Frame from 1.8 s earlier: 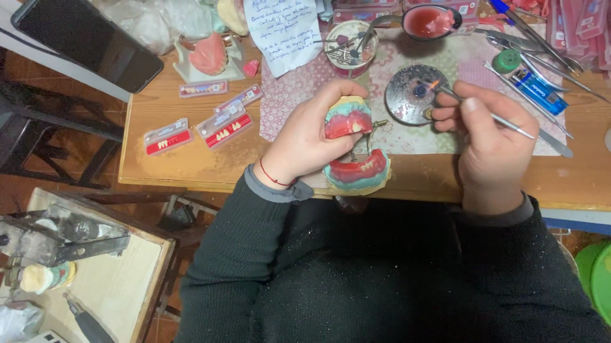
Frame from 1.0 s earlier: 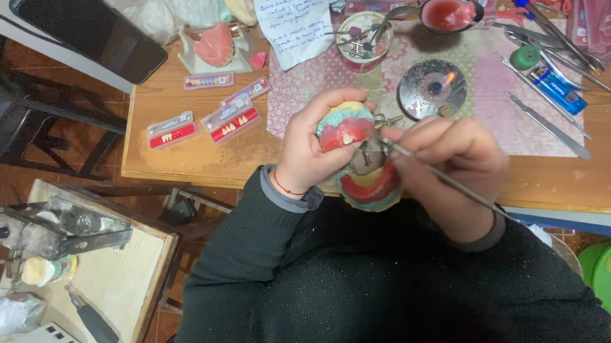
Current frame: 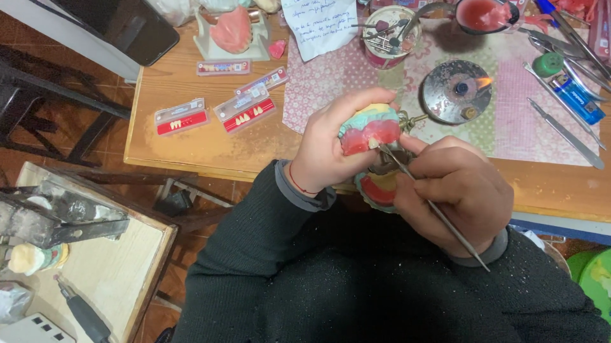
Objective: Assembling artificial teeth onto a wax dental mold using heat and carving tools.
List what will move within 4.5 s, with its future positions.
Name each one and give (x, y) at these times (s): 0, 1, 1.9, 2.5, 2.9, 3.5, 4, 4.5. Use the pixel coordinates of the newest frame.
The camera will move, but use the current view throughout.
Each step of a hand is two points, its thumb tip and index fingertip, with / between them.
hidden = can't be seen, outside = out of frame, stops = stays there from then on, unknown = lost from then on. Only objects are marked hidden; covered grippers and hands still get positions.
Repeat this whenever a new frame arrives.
dental casts with red wax on hinged articulator: (376, 154) (373, 153) (377, 146) (377, 150) (375, 149) (376, 147) (373, 139) (365, 137)
metal wax carving spatula: (433, 206) (436, 198) (451, 165) (438, 131) (434, 127) (439, 122) (573, 58) (543, 6)
left hand: (380, 150)/(384, 97) (373, 145)/(383, 94) (374, 134)/(378, 85) (377, 134)/(385, 88) (376, 133)/(385, 89) (380, 132)/(387, 88) (375, 125)/(388, 77) (380, 128)/(389, 84)
right hand: (392, 176)/(414, 185) (397, 169)/(422, 178) (415, 136)/(436, 156) (404, 131)/(423, 121) (389, 133)/(416, 126) (392, 131)/(432, 125) (533, 48)/(571, 39) (498, 3)/outside

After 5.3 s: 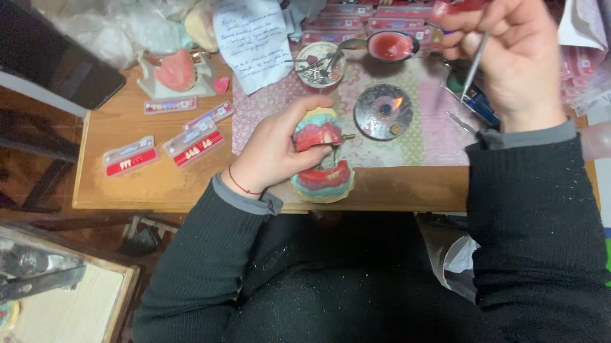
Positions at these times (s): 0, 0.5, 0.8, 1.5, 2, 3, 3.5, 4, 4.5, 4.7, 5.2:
metal wax carving spatula: (476, 59) (483, 75) (450, 124) (441, 139) stops
red tooth card with larger front teeth: (194, 145) (194, 145) (194, 145) (194, 145) (194, 145) (194, 145) (194, 145) (194, 145) (208, 151) (212, 149) (208, 145)
left hand: (328, 151)/(328, 102) (331, 149)/(334, 102) (333, 149)/(336, 104) (332, 150)/(333, 104) (329, 151)/(331, 105) (325, 154)/(322, 106) (322, 160)/(316, 109) (166, 166)/(166, 161) (184, 171)/(187, 163) (187, 166)/(189, 165) (194, 165)/(191, 159)
right hand: (466, 30)/(478, 27) (495, 57)/(497, 65) (447, 126)/(456, 118) (408, 84)/(419, 71) (428, 67)/(435, 64) (420, 40)/(420, 38) (439, 24)/(453, 28) unknown

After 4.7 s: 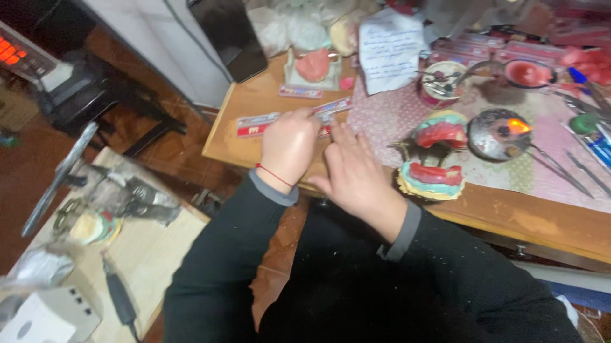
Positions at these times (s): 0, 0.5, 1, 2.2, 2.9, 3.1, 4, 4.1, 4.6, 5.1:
gray rotary handpiece with pink bur: (118, 293) (118, 293) (118, 293) (118, 293) (107, 288) (162, 289) (215, 245) (212, 256) (218, 273) (226, 270)
red tooth card with larger front teeth: (326, 128) (325, 122) (308, 122) (308, 122) (308, 122) (308, 122) (308, 122) (308, 122) (308, 122) hidden
left hand: (314, 132)/(314, 132) (320, 132)/(319, 126) (320, 152)/(316, 149) (184, 306)/(186, 306) (124, 297)/(126, 295) (165, 316)/(163, 313) (111, 286)/(110, 281) (111, 290)/(110, 285) (182, 313)/(177, 311) (194, 312)/(188, 307)
right hand: (313, 179)/(334, 148) (312, 177)/(332, 138) (324, 184)/(328, 162) (273, 321)/(246, 307) (281, 216)/(282, 209) (171, 289)/(164, 283) (199, 223)/(206, 246) (193, 237)/(200, 255) (205, 291)/(209, 292) (213, 287)/(217, 287)

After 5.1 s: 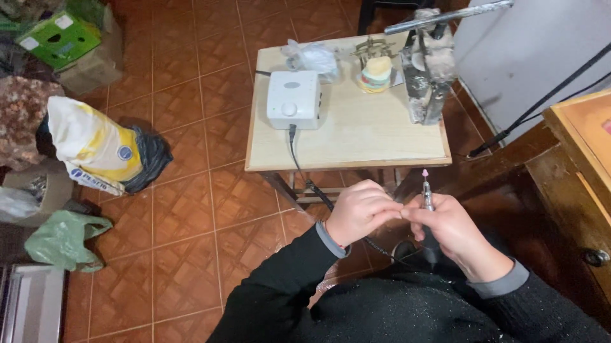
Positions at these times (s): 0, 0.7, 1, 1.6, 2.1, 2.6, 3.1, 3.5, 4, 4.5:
gray rotary handpiece with pink bur: (429, 212) (416, 213) stops
small ivory artificial tooth: hidden (392, 204) (397, 212) (401, 212) (401, 214) (400, 211) (402, 209) (401, 213) stops
right hand: (404, 210)/(405, 213) (393, 222)/(405, 216) (391, 222)/(398, 216) (392, 221)/(405, 219) (393, 220)/(408, 217) (393, 216)/(407, 216) (393, 218)/(406, 216) (393, 218)/(405, 222) (396, 223)/(410, 222) (394, 224)/(410, 222)

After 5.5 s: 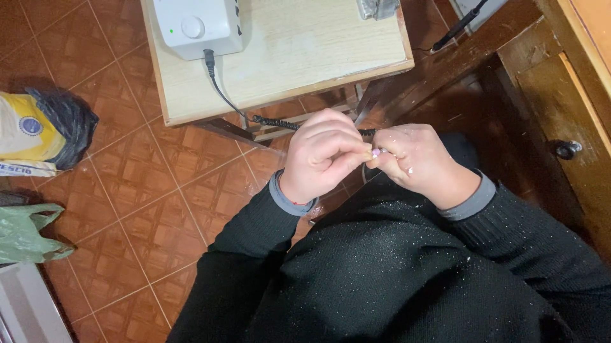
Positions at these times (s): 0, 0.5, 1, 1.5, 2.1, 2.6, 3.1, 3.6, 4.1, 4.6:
gray rotary handpiece with pink bur: (383, 152) (411, 141) (404, 138) (432, 156) (426, 150) (335, 67) (274, 31) (261, 13) stops
small ivory artificial tooth: (370, 154) (371, 141) (368, 140) hidden hidden hidden hidden hidden hidden hidden
left hand: (370, 155)/(364, 150) (365, 147)/(368, 135) (368, 146)/(367, 143) (296, 70)/(295, 70) (294, 71)/(295, 69) (337, 117)/(335, 118) (283, 61)/(282, 62) (496, 72)/(461, 86) outside outside
right hand: (364, 158)/(382, 155) (378, 147)/(374, 144) (376, 148)/(374, 148) (397, 129)/(408, 115) (397, 115)/(416, 105) (401, 120)/(387, 93) (452, 202)/(447, 190) (546, 312)/(554, 298) outside outside

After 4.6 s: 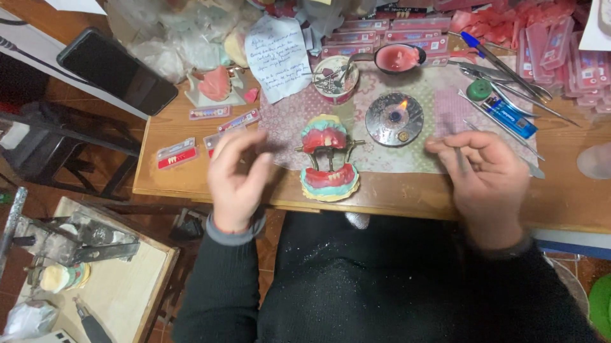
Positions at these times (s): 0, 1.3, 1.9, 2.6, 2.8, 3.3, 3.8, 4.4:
dental casts with red wax on hinged articulator: (327, 158) (359, 180) stops
metal wax carving spatula: (460, 160) (456, 135) (460, 136) (457, 138) (459, 139) stops
left hand: (268, 157)/(262, 131) (351, 171)/(341, 130) (354, 182)/(344, 136) stops
right hand: (434, 154)/(443, 139) (461, 130)/(446, 122) (462, 130)/(448, 124) (461, 133)/(442, 129) stops

